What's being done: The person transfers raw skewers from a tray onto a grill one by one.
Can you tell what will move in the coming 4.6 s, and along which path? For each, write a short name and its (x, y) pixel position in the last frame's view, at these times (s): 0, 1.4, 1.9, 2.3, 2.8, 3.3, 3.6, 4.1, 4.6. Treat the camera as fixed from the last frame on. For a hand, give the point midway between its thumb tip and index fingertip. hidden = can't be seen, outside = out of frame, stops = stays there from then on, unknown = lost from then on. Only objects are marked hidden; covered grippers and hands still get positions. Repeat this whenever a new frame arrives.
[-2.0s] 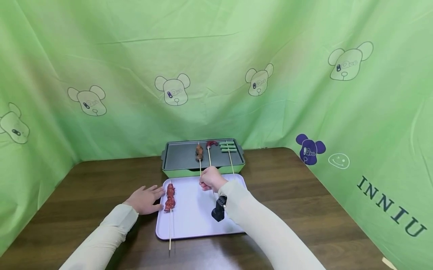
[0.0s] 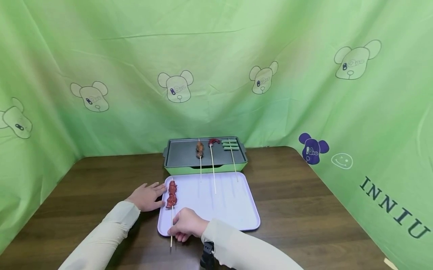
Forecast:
red meat skewer: (172, 201) (175, 200) (176, 192) (179, 179) (178, 167) (181, 155) (183, 156) (181, 157) hidden
right hand: (182, 233) (192, 230) (192, 222) (192, 209) (189, 196) (191, 176) stops

